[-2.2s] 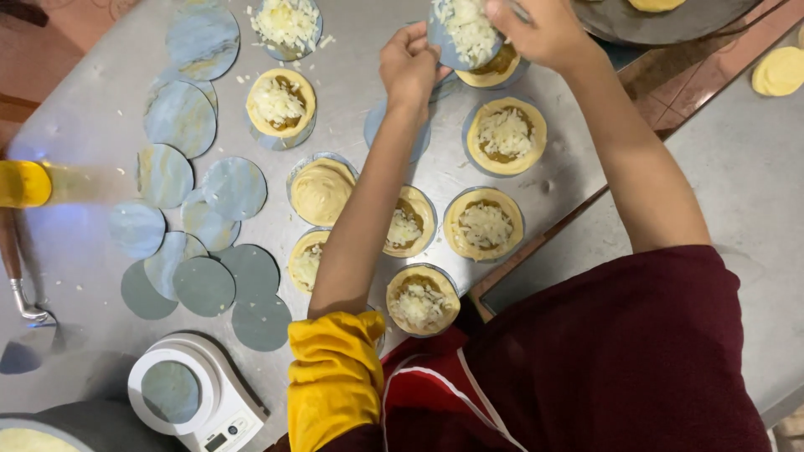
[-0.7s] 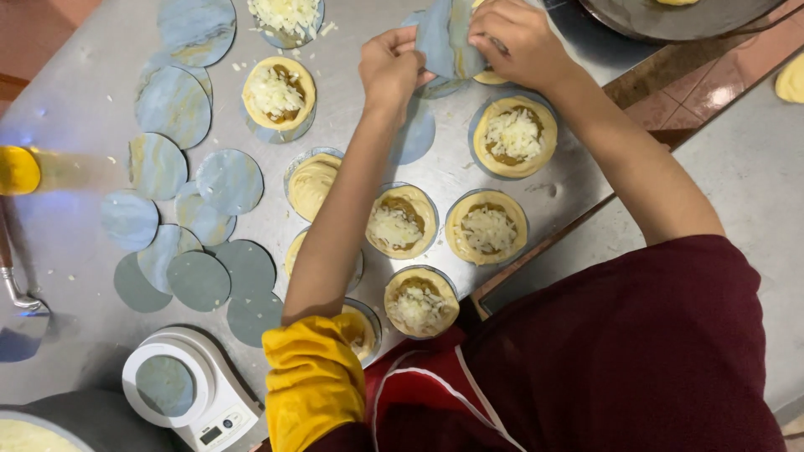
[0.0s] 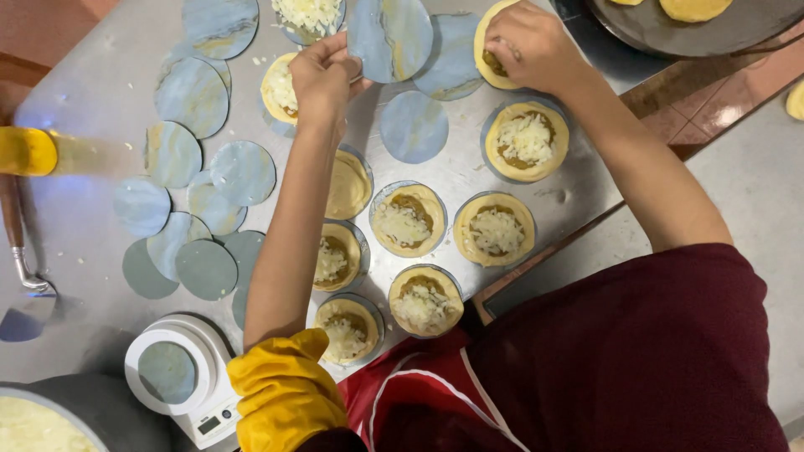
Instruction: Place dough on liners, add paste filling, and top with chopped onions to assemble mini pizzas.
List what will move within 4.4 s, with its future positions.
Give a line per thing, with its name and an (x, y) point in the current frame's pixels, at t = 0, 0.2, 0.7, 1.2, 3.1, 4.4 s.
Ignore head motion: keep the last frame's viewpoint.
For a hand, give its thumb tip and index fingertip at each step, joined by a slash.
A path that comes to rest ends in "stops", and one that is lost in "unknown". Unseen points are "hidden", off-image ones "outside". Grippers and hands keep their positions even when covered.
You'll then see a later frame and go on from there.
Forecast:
blue marbled round liner: (389, 38) (386, 37) (379, 43) (397, 38) hidden (272, 59)
left hand: (352, 64)/(353, 38) (350, 64)/(351, 36) (348, 70)/(347, 45) (369, 65)/(363, 45) (216, 337)/(210, 325) (208, 60)/(135, 61)
right hand: (490, 43)/(495, 43) (489, 47)/(493, 33) (510, 13)/(500, 13) (528, 15)/(508, 8) (731, 171)/(724, 174) (700, 374)/(709, 366)

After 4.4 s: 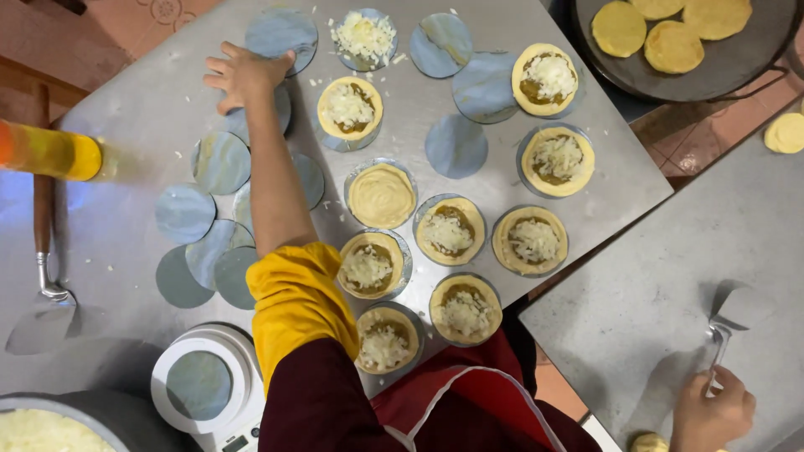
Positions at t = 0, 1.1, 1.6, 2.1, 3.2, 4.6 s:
large blue marbled round liner: (281, 39) (308, 81) (322, 134) (347, 226) (259, 259) (271, 295)
small blue marbled round liner: hidden hidden hidden (287, 258) (252, 419) (244, 234)
long metal spatula: (720, 330) (720, 330) (720, 330) (720, 330) hidden (721, 364)
left hand: (295, 61)/(226, 52) (298, 86)/(275, 65) unknown
right hand: (710, 391)/(718, 383) (735, 376)/(737, 365) (764, 379)/(762, 361) (541, 346)/(532, 332) (268, 281)/(272, 231) (677, 426)/(711, 430)

